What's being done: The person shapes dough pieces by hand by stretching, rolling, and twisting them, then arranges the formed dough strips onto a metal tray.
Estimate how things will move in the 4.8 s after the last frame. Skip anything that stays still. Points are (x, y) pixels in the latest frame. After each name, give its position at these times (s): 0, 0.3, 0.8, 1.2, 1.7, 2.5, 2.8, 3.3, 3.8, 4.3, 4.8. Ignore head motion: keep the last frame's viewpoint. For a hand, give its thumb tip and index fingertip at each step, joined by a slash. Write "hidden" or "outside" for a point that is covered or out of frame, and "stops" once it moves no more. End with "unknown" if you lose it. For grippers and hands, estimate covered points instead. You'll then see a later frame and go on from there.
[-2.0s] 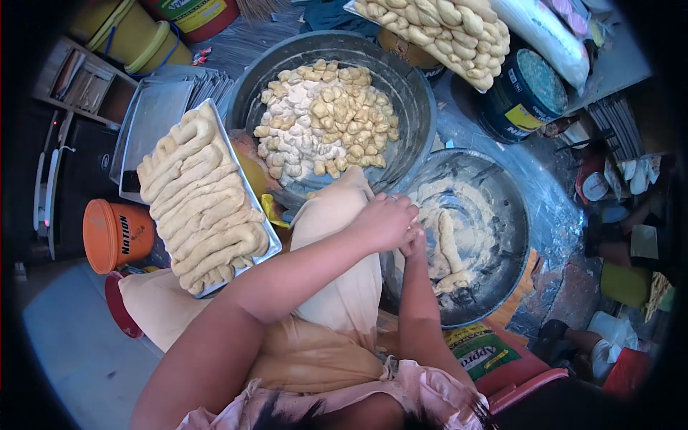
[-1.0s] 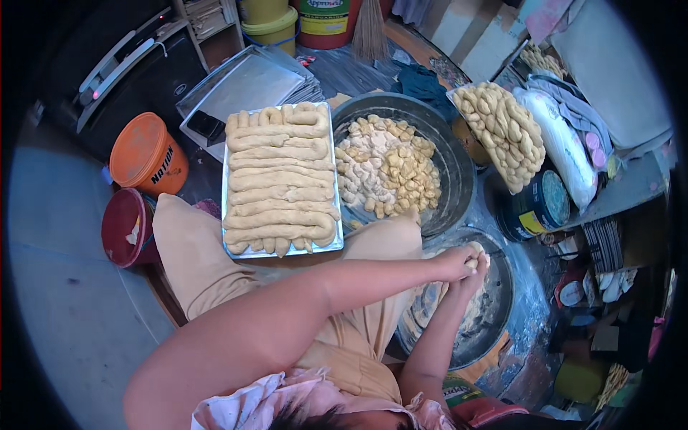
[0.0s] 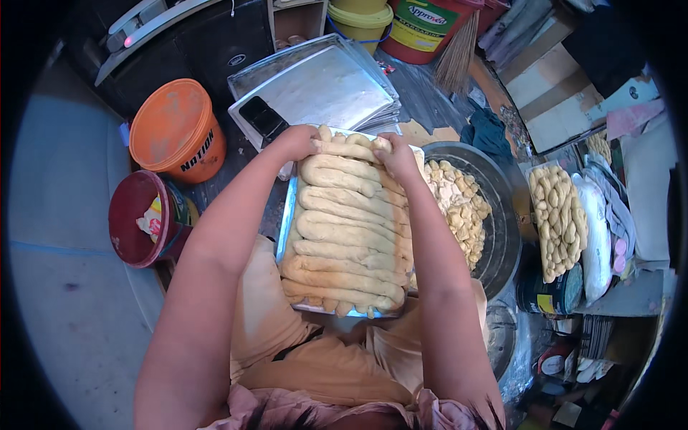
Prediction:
short dough strip: (350, 148) (355, 153) (361, 155) (361, 154) (373, 160) stops
left hand: (323, 150)/(323, 138) (330, 151)/(333, 136) (337, 159)/(347, 147) (344, 168)/(354, 147) (355, 167)/(356, 135) (355, 298)/(363, 267) (358, 292)/(365, 263) (369, 293)/(381, 266) (492, 350)/(508, 336) (467, 340)/(469, 327) (471, 342)/(471, 329)
right hand: (377, 149)/(384, 136) (387, 165)/(388, 151) (396, 161)/(393, 157) (382, 164)/(385, 163) (397, 166)/(408, 145) outside outside (390, 399)/(403, 403) (466, 335)/(469, 332) (422, 313)/(422, 316) (451, 373)/(453, 371)

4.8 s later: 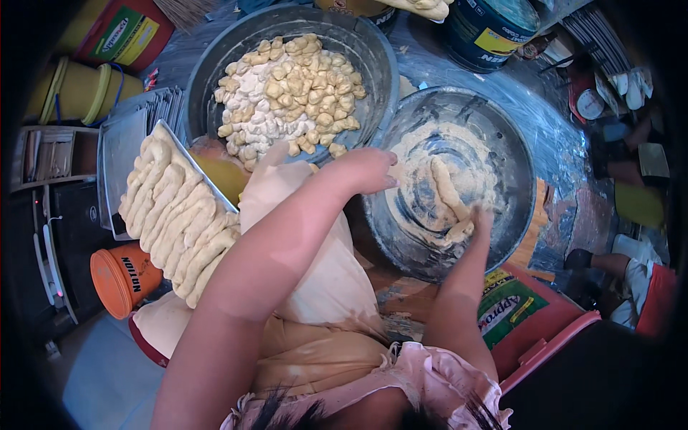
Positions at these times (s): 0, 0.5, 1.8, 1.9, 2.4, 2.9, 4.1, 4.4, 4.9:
long dough strip: (449, 196) (449, 196) (468, 110) (442, 128) (427, 163) (137, 155) (181, 188) (182, 194) (194, 204)
left hand: (396, 183)/(390, 164) (386, 181)/(382, 161) (488, 121)/(497, 104) (419, 61)/(434, 58) (405, 129)/(452, 165) (61, 115)/(88, 91) (142, 142)/(136, 138) (150, 158)/(141, 153) (191, 166)/(168, 150)
right hand: (475, 201)/(477, 196) (486, 195)/(483, 191) (391, 194)/(410, 170) (402, 187)/(414, 165) (442, 221)/(437, 150) (232, 243)/(226, 181) (238, 260)/(233, 249) (239, 252)/(231, 241) (238, 252)/(227, 236)

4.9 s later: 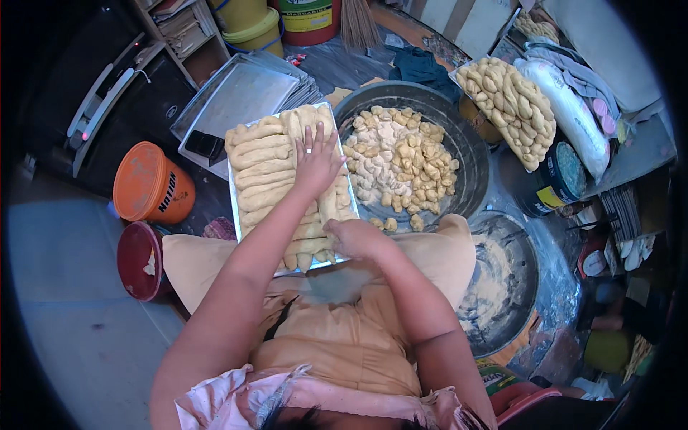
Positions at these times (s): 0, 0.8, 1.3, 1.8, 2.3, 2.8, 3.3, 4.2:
long dough strip: (326, 185) (322, 162) (321, 170) stops
left hand: (342, 157)/(335, 131) (334, 205)/(329, 186) (345, 227)/(342, 194) (234, 206)/(241, 204) (243, 229)/(251, 223) (256, 243)/(261, 233) (255, 242)/(258, 227) (250, 238)/(250, 225)
right hand: (339, 244)/(331, 228) (343, 228)/(342, 215) (374, 199)/(390, 178) (359, 193)/(376, 185) (346, 194)/(352, 192) (353, 184)/(355, 187) (348, 186)/(361, 183) (342, 189)/(361, 183)

